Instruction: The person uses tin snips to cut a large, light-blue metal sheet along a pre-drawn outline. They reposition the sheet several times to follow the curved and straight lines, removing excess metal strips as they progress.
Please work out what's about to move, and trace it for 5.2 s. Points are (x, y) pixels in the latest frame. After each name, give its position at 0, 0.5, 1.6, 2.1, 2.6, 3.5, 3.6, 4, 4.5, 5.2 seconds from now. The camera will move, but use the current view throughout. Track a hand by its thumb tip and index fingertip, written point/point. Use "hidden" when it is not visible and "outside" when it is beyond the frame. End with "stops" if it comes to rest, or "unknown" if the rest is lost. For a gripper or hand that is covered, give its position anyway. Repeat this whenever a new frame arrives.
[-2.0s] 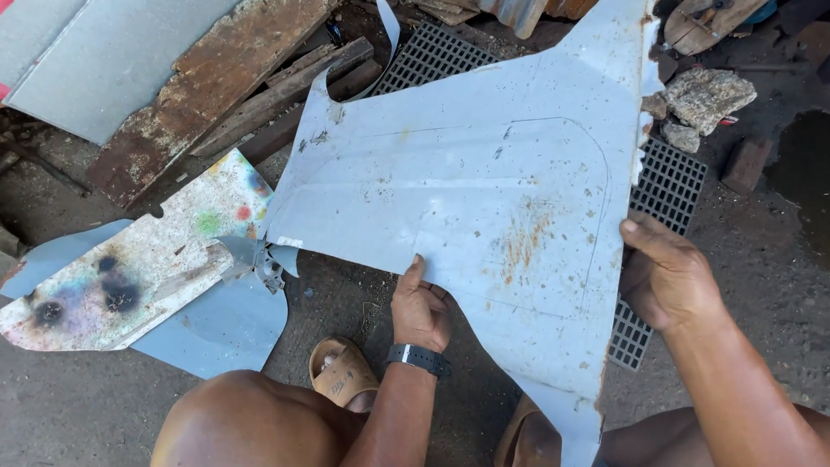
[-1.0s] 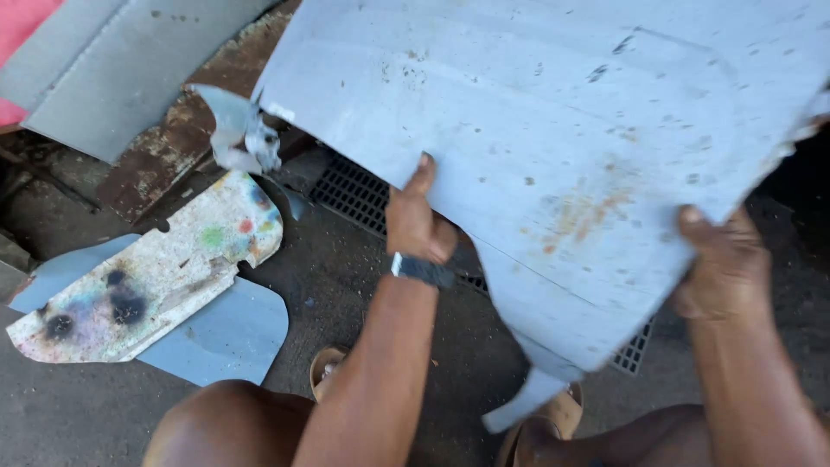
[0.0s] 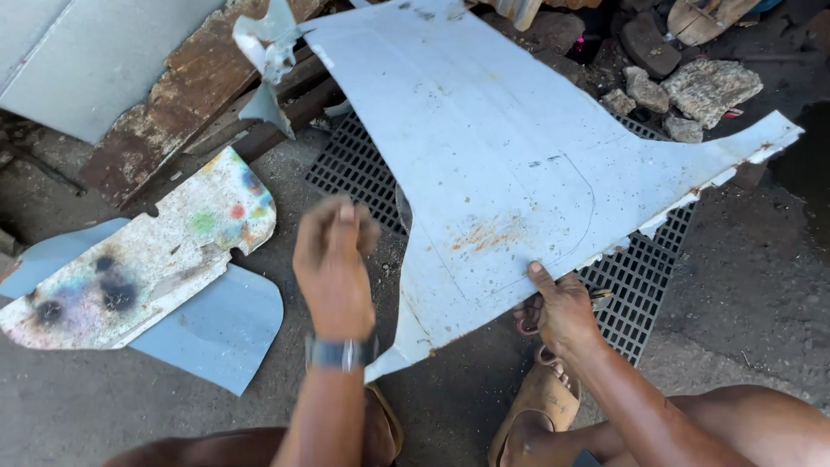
large light-blue metal sheet: (486, 162) (471, 164) (479, 156) (493, 140) (498, 140) (383, 112) (385, 142) (386, 137) (393, 123) (400, 117)
tin snips with maroon handles: (551, 318) (551, 318) (551, 318) (551, 318) (551, 318) (551, 318) (551, 318) (551, 318) (551, 318) (586, 290)
left hand: (342, 209)/(350, 199) (386, 295)/(400, 306) (444, 323)/(461, 329) (359, 201)/(370, 207) (371, 131)/(363, 142) (319, 197)/(303, 192) (317, 205)/(304, 206) (398, 203)/(369, 184) (510, 231)/(490, 189) (503, 227)/(482, 193)
right hand: (533, 268)/(532, 276) (462, 280)/(454, 279) (501, 276)/(497, 287) (565, 256)/(561, 261) (572, 261)/(572, 259) (564, 137)/(562, 131) (543, 135)/(545, 130) (533, 127)/(540, 122) (654, 223)/(652, 216) (556, 315)/(567, 317)

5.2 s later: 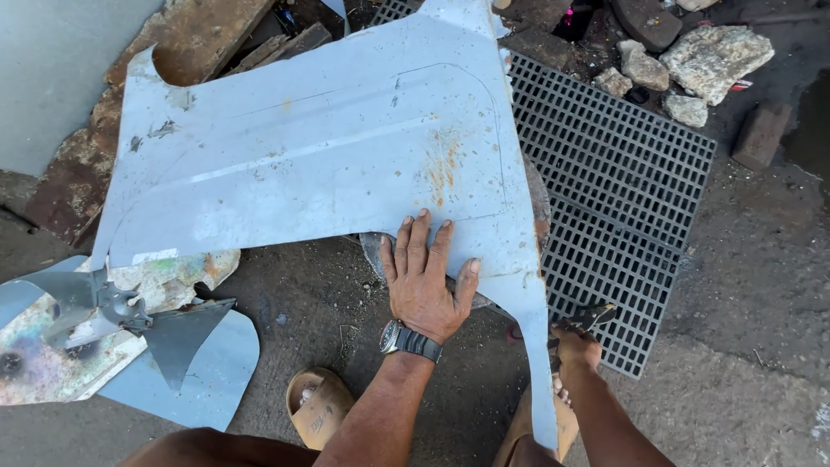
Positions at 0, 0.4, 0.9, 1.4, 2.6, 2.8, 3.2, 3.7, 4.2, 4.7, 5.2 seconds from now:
large light-blue metal sheet: (344, 149) (339, 154) (336, 161) (330, 161) (330, 154) (332, 160) (328, 174) (328, 174) (328, 174) (322, 170) (320, 171)
tin snips with maroon handles: (578, 324) (656, 330) (564, 405) (532, 379) (623, 438) (587, 432) outside (482, 466) (511, 432) (545, 443) outside
left hand: (477, 265)/(452, 225) (475, 264)/(445, 226) (477, 269)/(446, 226) (475, 265)/(445, 224) (474, 263)/(444, 224) (476, 267)/(442, 222) (528, 371)/(521, 376) (481, 356)/(485, 335) (461, 329)/(494, 327) (477, 309)/(481, 295) (501, 318)/(508, 311)
right hand: (551, 329)/(564, 329) (633, 311)/(647, 301) (551, 420)/(550, 391) (529, 387)/(526, 362) outside/(552, 373) (613, 446)/(523, 376) (547, 462)/(500, 466) outside outside/(482, 447) outside/(519, 444) outside/(524, 466)

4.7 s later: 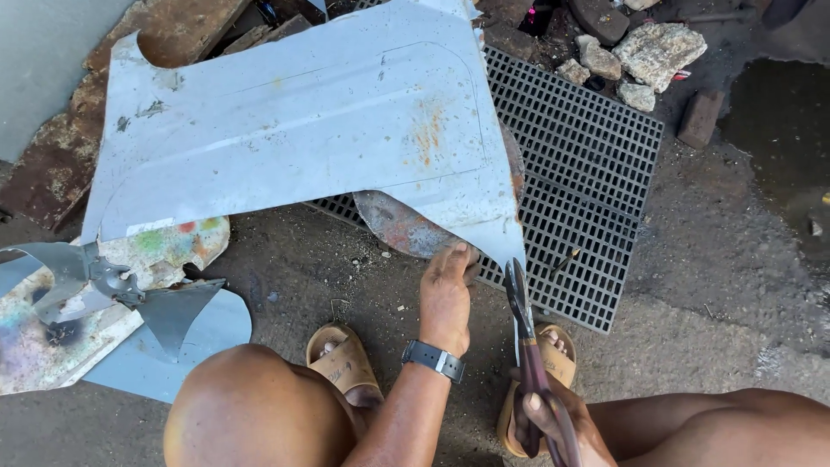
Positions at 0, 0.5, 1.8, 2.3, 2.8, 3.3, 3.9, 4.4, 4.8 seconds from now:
tin snips with maroon handles: (529, 348) (533, 363) (521, 349) (518, 348) (515, 344) (511, 344) (533, 358) (569, 277) (547, 289)
left hand: (465, 246)/(467, 242) (486, 263)/(491, 258) (469, 236)/(461, 235) (469, 239)/(478, 248) (477, 246)/(476, 246) (477, 250)/(476, 245) (370, 227)/(373, 221) (310, 195)/(309, 205) (268, 194)/(289, 202)
right hand: (527, 397)/(506, 371) (531, 413)/(512, 384) (516, 389)/(508, 364) (514, 388)/(507, 364) (512, 386)/(505, 359) (507, 386)/(502, 360) (541, 435)/(517, 378) (572, 300)/(563, 306) (567, 228)/(549, 245)

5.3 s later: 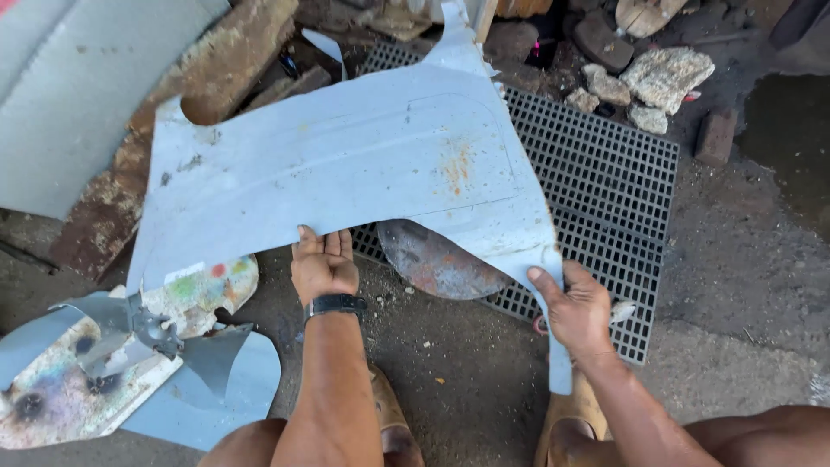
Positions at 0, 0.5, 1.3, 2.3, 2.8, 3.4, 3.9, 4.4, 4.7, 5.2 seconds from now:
large light-blue metal sheet: (363, 156) (456, 55) (475, 98) (445, 126) (448, 125) (444, 127) (437, 134) (401, 160) (414, 179) (403, 175)
left hand: (302, 230)/(300, 228) (316, 181)/(321, 185) (429, 177)/(422, 187) (250, 276)/(228, 264) (229, 271)/(232, 256) (184, 230)/(173, 221) (114, 230)/(100, 243) (463, 350)/(438, 342) (549, 401)/(526, 344) (555, 410)/(525, 345)
right hand: (521, 274)/(532, 276) (716, 176)/(750, 153) (712, 209)/(724, 226) (665, 207)/(685, 205) (671, 206)/(687, 202) (694, 183)/(711, 175) unknown

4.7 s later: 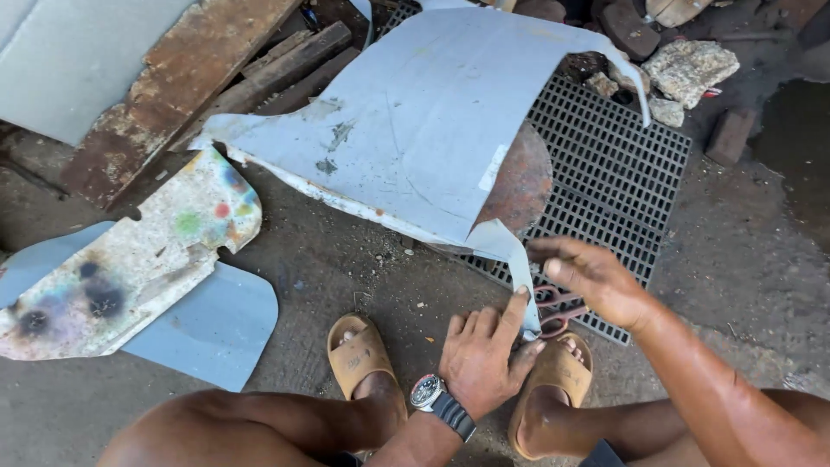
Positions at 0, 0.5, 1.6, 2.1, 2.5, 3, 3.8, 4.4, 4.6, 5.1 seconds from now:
large light-blue metal sheet: (434, 117) (424, 118) (433, 108) (434, 116) (437, 110) (448, 96) (440, 116) (438, 105) stops
tin snips with maroon handles: (560, 309) (560, 309) (560, 309) (560, 309) (560, 309) (560, 309) (560, 309) (560, 309) (560, 309) (562, 289)
left hand: (539, 343)/(523, 291) (542, 354)/(521, 295) (464, 241)/(473, 250) (480, 240)/(488, 244) (499, 251)/(501, 251) (489, 261)/(495, 270) (522, 202)/(507, 173) (516, 212)/(504, 174) stops
right hand: (551, 266)/(532, 242) (522, 277)/(530, 248) (544, 243)/(534, 253) (603, 292)/(561, 255) (604, 281)/(617, 301) (591, 253)/(593, 290) (624, 221)/(656, 250) (637, 277)/(631, 267) (585, 314)/(596, 315) (594, 331)/(597, 336)

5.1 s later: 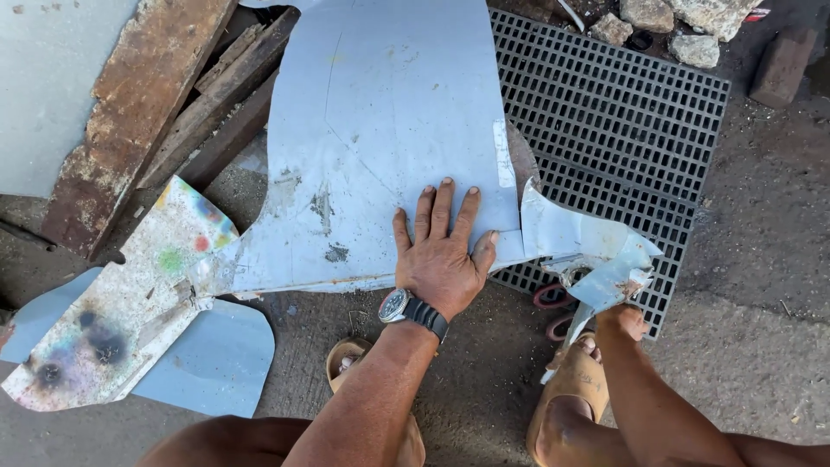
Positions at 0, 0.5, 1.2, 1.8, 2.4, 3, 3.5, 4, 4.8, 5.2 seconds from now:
large light-blue metal sheet: (386, 117) (387, 116) (387, 121) (390, 129) (387, 125) (387, 120) (388, 121) (384, 121) (386, 137) (389, 135)
tin snips with maroon handles: (568, 306) (568, 304) (631, 298) hidden outside outside (416, 459) outside outside outside
left hand: (492, 238)/(475, 194) (492, 239)/(475, 195) (499, 233)/(480, 187) (498, 233)/(482, 185) (502, 268)/(484, 200) (490, 293)/(495, 239) (483, 298)/(518, 258) (484, 300)/(513, 255) (484, 281)/(502, 240) (478, 249)/(505, 215)
right hand: (618, 315)/(623, 318) (598, 319)/(622, 307) (644, 270)/(645, 253) (781, 318)/(815, 325) outside (573, 356)/(521, 377) (550, 337)/(487, 367) (574, 419)/(528, 405) outside/(508, 407) (533, 448)/(511, 382)

